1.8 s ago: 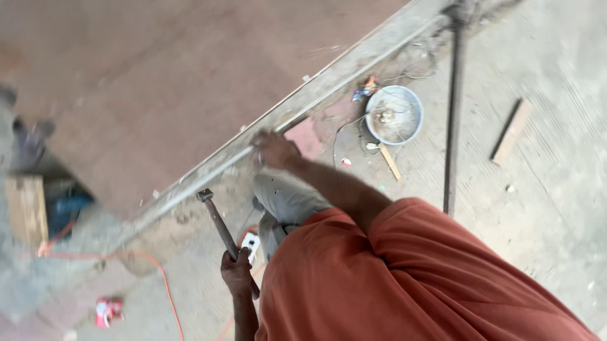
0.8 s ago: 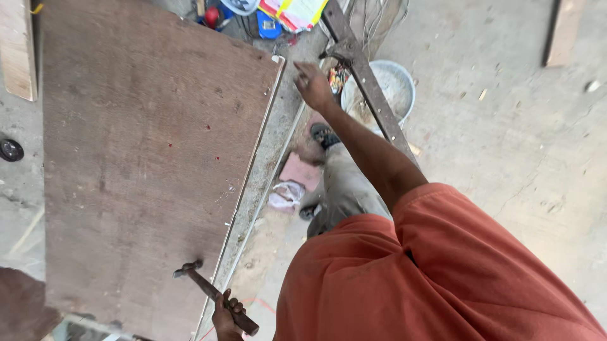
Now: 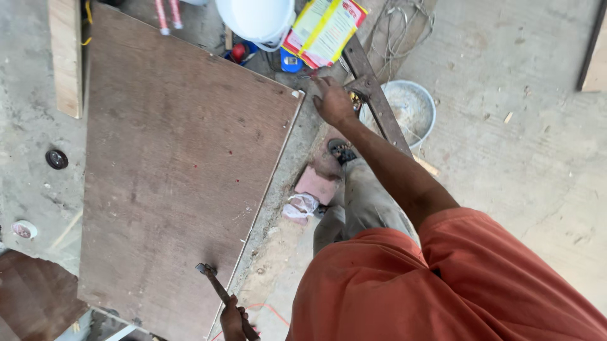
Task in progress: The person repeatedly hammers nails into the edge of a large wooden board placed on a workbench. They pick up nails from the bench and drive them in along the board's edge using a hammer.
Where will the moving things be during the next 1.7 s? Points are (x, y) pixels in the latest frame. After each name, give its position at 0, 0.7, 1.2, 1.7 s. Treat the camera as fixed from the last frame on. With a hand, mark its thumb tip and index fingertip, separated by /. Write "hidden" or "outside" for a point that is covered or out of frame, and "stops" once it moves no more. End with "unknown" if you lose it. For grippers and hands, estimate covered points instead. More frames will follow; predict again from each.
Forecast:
hammer with wooden handle: (224, 296) (244, 273) (245, 272) (249, 269)
large white plastic bucket: (256, 15) (256, 15) (254, 3) outside
left hand: (234, 289)/(241, 297) (257, 273)/(251, 284) (259, 272)/(254, 283) (264, 269)/(257, 280)
right hand: (314, 99)/(314, 76) (310, 78)/(309, 71) (285, 20)/(291, 14) outside

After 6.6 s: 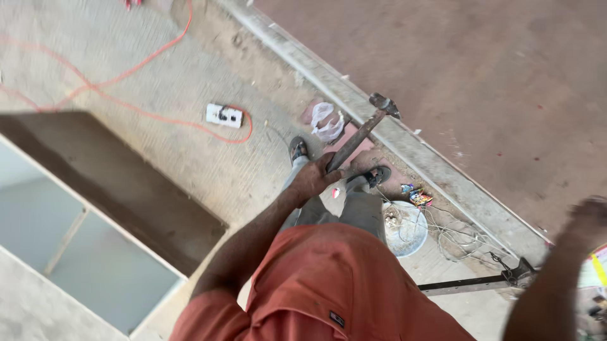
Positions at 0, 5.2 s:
hammer with wooden handle: (353, 143) (256, 137)
left hand: (342, 173)/(334, 159) (260, 150)/(263, 146)

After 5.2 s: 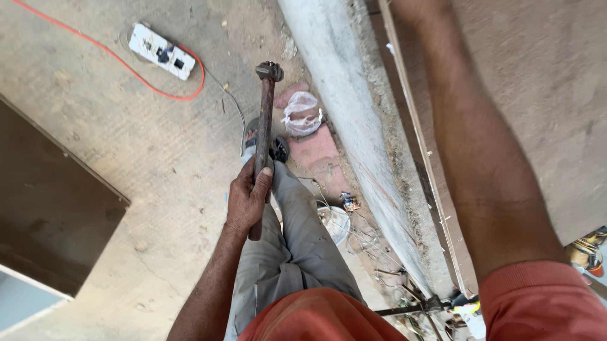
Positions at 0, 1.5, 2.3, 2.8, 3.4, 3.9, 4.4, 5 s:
hammer with wooden handle: (263, 142) (320, 63) outside outside outside outside (235, 129) (199, 208)
left hand: (269, 169)/(265, 155) (316, 73)/(333, 68) (318, 52)/(303, 25) (281, 19)/(277, 12) (241, 60)/(242, 27) (271, 48)/(265, 40) (247, 153)/(240, 158) (211, 220)/(189, 229)

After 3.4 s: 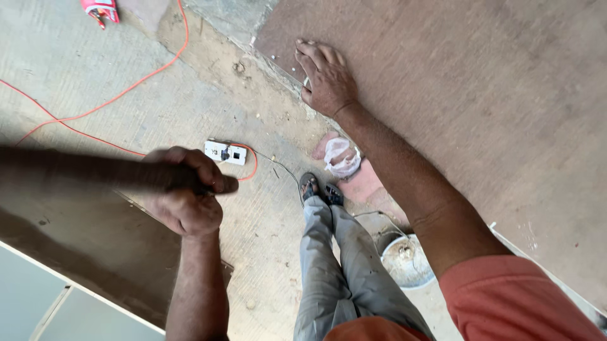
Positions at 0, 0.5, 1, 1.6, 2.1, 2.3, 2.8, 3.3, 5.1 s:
hammer with wooden handle: (95, 173) (209, 114) (264, 199) (270, 264) (297, 227) (321, 244) (353, 271) (353, 275) (331, 264)
left hand: (201, 179)/(208, 156) (240, 152)/(243, 144) (276, 214)/(276, 219) (281, 273)/(267, 284) (303, 243)/(283, 254) (326, 260)/(307, 269) (356, 290)/(337, 291) (359, 289)/(345, 297) (343, 281)/(340, 289)
right hand: (306, 87)/(298, 50) (309, 88)/(303, 50) (298, 92)/(299, 43) (418, 249)/(431, 235) (561, 301)/(563, 296) outside outside outside unknown

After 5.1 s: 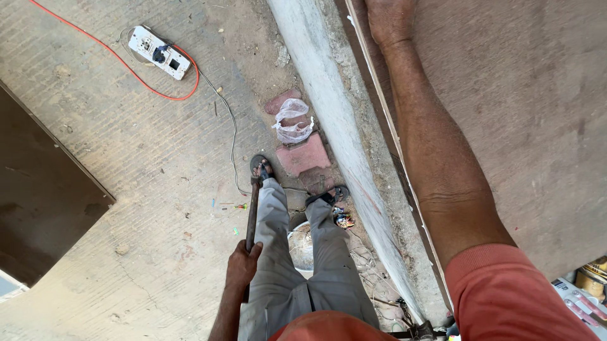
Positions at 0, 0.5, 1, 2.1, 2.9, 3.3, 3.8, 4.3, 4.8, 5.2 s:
hammer with wooden handle: (252, 223) (250, 201) (291, 71) (284, 109) (342, 110) (340, 113) (313, 114) (308, 51) (319, 8) outside
left hand: (260, 243)/(252, 251) (262, 217)/(254, 224) (298, 125)/(286, 108) (286, 151)/(288, 137) (346, 132)/(363, 128) (344, 134)/(360, 132) (321, 156)/(311, 133) (309, 91)/(297, 76) (321, 65)/(304, 48) (262, 92)/(268, 57)

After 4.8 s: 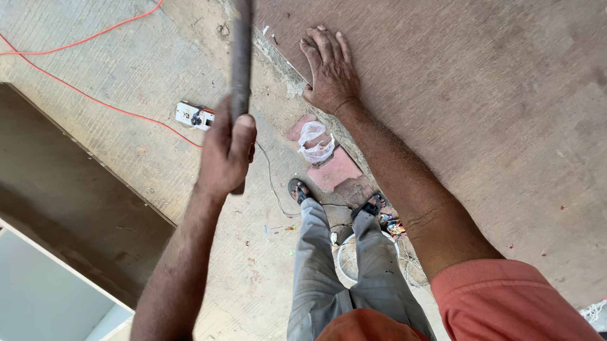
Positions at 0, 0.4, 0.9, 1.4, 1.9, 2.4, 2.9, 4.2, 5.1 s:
hammer with wooden handle: (241, 76) (158, 85) (114, 131) (148, 160) (262, 111) (267, 105) (266, 115) (293, 248) (309, 264)
left hand: (249, 117)/(248, 103) (193, 156)/(206, 126) (219, 176)/(228, 145) (245, 157)/(250, 157) (266, 134)/(272, 138) (265, 132)/(271, 145) (268, 151)/(273, 162) (299, 263)/(286, 270) (309, 290)/(294, 285)
right hand: (308, 87)/(304, 40) (308, 89)/(308, 40) (310, 87)/(306, 42) (312, 86)/(308, 41) (312, 89)/(307, 45) (312, 88)/(305, 40) (314, 87)/(315, 39) (531, 289)/(528, 281) (560, 277)/(557, 275)

